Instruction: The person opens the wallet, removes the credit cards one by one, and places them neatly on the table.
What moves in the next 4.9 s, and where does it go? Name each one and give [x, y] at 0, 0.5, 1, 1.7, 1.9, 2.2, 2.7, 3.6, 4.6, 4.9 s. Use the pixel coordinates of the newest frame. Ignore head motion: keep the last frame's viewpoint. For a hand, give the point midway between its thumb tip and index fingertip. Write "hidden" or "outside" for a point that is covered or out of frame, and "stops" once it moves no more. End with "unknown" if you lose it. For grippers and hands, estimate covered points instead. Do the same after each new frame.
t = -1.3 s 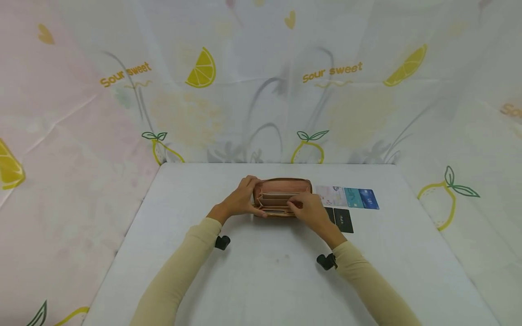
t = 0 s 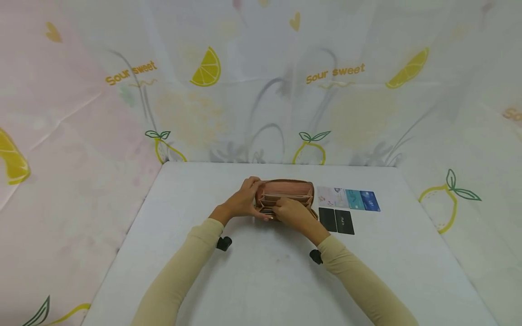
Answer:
black card: hidden hidden hidden [280, 199] [291, 197] [309, 196] [346, 202] [362, 222] stops
right hand: [271, 215] [269, 217] [268, 217] [284, 200] [295, 197] [313, 196] [350, 202] [365, 223] [362, 226] [360, 223]

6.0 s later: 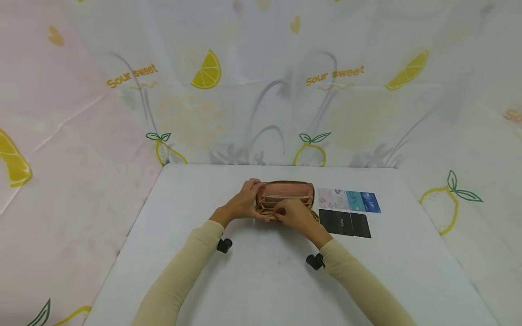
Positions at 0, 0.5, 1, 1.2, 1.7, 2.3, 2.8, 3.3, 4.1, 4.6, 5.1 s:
black card: hidden hidden hidden hidden hidden hidden hidden hidden [268, 215] [274, 207] [298, 200]
right hand: [270, 215] [267, 217] [267, 218] [268, 218] [266, 220] [265, 220] [267, 219] [267, 217] [270, 213] [279, 207] [300, 200]

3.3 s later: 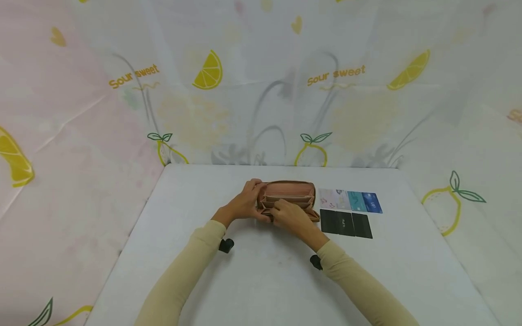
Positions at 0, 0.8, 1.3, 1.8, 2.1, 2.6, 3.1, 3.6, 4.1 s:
black card: hidden [269, 215] [274, 207] [299, 201] [326, 200] [360, 208] [378, 222] [380, 227] [379, 229]
right hand: [268, 218] [271, 213] [280, 207] [301, 200] [328, 198] [365, 207] [384, 220] [384, 228] [383, 229]

